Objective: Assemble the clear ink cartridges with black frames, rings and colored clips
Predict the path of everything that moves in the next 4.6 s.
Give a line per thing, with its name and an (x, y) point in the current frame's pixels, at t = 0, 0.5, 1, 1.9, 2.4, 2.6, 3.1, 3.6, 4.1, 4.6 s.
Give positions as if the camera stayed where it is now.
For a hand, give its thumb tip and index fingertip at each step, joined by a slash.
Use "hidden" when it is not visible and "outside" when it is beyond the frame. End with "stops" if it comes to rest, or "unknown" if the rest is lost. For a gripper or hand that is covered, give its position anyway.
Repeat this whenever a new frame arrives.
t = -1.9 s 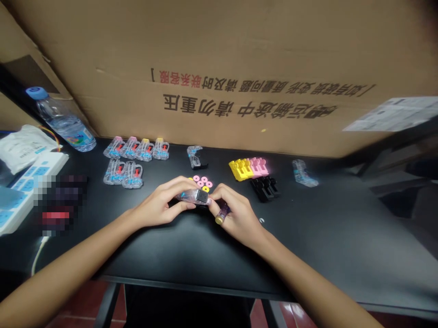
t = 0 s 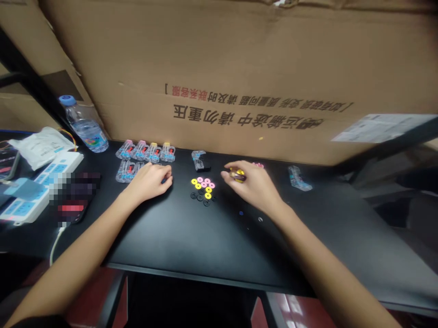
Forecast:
clear ink cartridge with black cap: (172, 174) (163, 173) (155, 172) stops
clear ink cartridge with black cap: (198, 159) (197, 156) (191, 185) (176, 170) (178, 174) (186, 188) (184, 191) (188, 193) stops
black plastic frame: (203, 169) (204, 161) (199, 187) (186, 170) (188, 174) (198, 192) (200, 198) (202, 204) stops
purple screwdriver with gold cap: (237, 174) (227, 184) (215, 195) (208, 198) (227, 197) (225, 204) (220, 207) (258, 194) (233, 204) (231, 198)
left hand: (169, 177)/(166, 181) (167, 173)/(165, 175) (191, 186)/(194, 179) (182, 174)/(182, 166) (183, 179)/(185, 171) (195, 194)/(197, 184) (190, 198)/(187, 189) (196, 206)/(190, 195) (196, 205)/(194, 194) (197, 206)/(196, 194)
right hand: (225, 172)/(224, 169) (200, 165)/(205, 153) (206, 187)/(198, 181) (202, 193)/(192, 184) (213, 187)/(204, 179) (206, 198)/(202, 181) (207, 205)/(205, 199) (245, 181)/(222, 192) (211, 199)/(206, 200) (209, 193)/(204, 200)

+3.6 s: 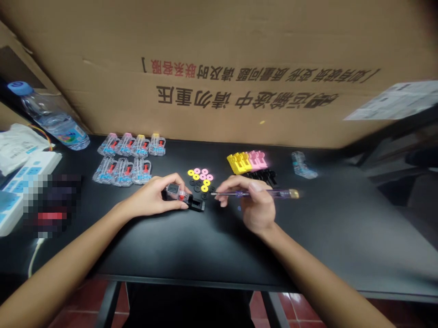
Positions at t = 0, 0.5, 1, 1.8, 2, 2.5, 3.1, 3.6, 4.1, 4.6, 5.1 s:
clear ink cartridge with black cap: (178, 193) (177, 192) (179, 193) (174, 191) (169, 181) (164, 171) (170, 178) (182, 187) (187, 182) (192, 192) (178, 174)
black plastic frame: (195, 204) (194, 205) (196, 206) (192, 203) (188, 193) (182, 176) (188, 184) (192, 191) (192, 191) (202, 199) (235, 171)
purple screwdriver with gold cap: (259, 193) (229, 203) (226, 197) (235, 185) (226, 189) (220, 195) (228, 188) (215, 206) (221, 201) (220, 203) (254, 176)
left hand: (188, 206)/(181, 195) (188, 205)/(185, 193) (190, 207)/(188, 193) (185, 206)/(179, 191) (183, 195)/(174, 178) (178, 180)/(167, 169) (182, 188)/(177, 176) (189, 197)/(191, 185) (188, 192)/(188, 184) (190, 197)/(195, 190) (179, 181)/(178, 165)
right hand: (242, 179)/(217, 191) (204, 198)/(199, 199) (202, 191)/(196, 200) (213, 176)/(211, 186) (207, 182)/(206, 192) (200, 190)/(196, 195) (219, 177)/(205, 185) (198, 197)/(192, 194) (202, 192)/(198, 193) (203, 192)/(202, 195) (239, 169)/(234, 168)

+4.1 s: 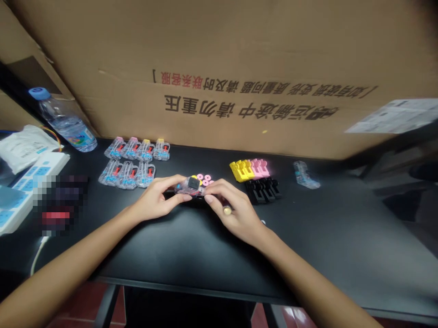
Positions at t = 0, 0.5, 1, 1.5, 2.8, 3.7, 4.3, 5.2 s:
clear ink cartridge with black cap: (192, 187) (196, 197) (183, 179) (176, 180) (169, 179) (162, 174) stops
black plastic frame: (196, 196) (206, 203) (239, 178) (240, 189) (250, 190) stops
purple screwdriver with gold cap: (226, 207) (224, 209) (258, 184) (268, 178) hidden hidden (288, 182) (288, 182)
left hand: (192, 197)/(192, 189) (194, 202)/(199, 195) (184, 186)/(183, 170) (179, 183)/(181, 164) (170, 176)/(176, 174) (166, 175)/(171, 172) (169, 178)/(174, 175) (187, 195)/(192, 182)
right hand: (206, 197)/(202, 198) (208, 197)/(206, 201) (243, 176)/(238, 175) (259, 173)/(254, 175) (254, 178)/(251, 182) (253, 174)/(259, 185) (242, 187)/(239, 176) (253, 180)/(250, 176)

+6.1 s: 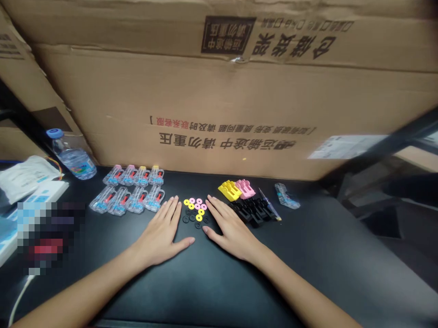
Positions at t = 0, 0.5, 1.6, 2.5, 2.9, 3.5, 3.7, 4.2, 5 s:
black plastic frame: (237, 210) (237, 210) (237, 210) (237, 210) (239, 209) (198, 228) (191, 231) (189, 242) (192, 242)
left hand: (193, 239)/(184, 202) (193, 238)/(186, 203) (152, 188)/(161, 171) (187, 227)/(191, 200) (163, 200)/(159, 205) (192, 229)/(193, 213) (190, 226)/(190, 222) (184, 251)/(187, 239) (185, 249)/(188, 239)
right hand: (204, 227)/(203, 199) (203, 229)/(203, 199) (245, 196)/(218, 183) (210, 221)/(206, 201) (238, 204)/(242, 207) (200, 222)/(204, 232) (198, 211)/(195, 219) (201, 226)/(197, 225) (205, 227)/(194, 229)

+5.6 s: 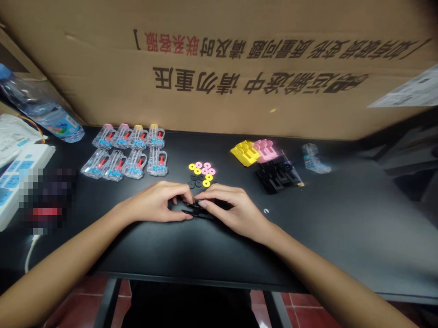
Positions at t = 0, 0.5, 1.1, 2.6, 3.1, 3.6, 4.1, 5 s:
clear ink cartridge with black cap: (157, 162) (157, 162) (157, 162) (157, 162) (163, 172) (166, 175) (169, 175) (182, 182)
black plastic frame: (197, 210) (197, 211) (197, 208) (205, 202) (209, 200) (210, 197) stops
left hand: (191, 216)/(191, 207) (190, 216)/(190, 207) (190, 205)/(192, 205) (188, 196)/(190, 196) (165, 169)/(174, 164) (173, 188)/(175, 163) (173, 182)/(177, 166) (189, 198)/(188, 177)
right hand: (202, 201)/(193, 201) (202, 205)/(188, 205) (200, 205)/(191, 205) (201, 209)/(191, 194) (203, 204)/(198, 191) (203, 199)/(203, 191) (202, 199)/(200, 186) (201, 198)/(203, 195)

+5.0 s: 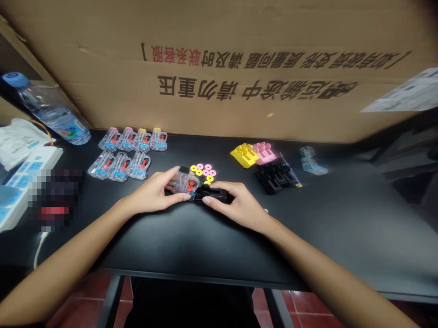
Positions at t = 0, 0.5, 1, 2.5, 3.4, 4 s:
clear ink cartridge with black cap: (184, 182) (190, 185) (191, 185) (198, 184) (202, 163) (191, 172)
black plastic frame: (211, 194) (212, 196) (211, 196) (208, 190) (207, 178) (202, 184)
left hand: (191, 197)/(190, 178) (196, 204)/(192, 187) (196, 204)/(195, 185) (191, 194)/(198, 172) (196, 188)/(192, 187) (198, 195)/(193, 193)
right hand: (202, 198)/(204, 195) (200, 199)/(202, 199) (199, 198)/(201, 197) (205, 187)/(204, 183) (211, 185)/(226, 185) (202, 191)/(203, 185)

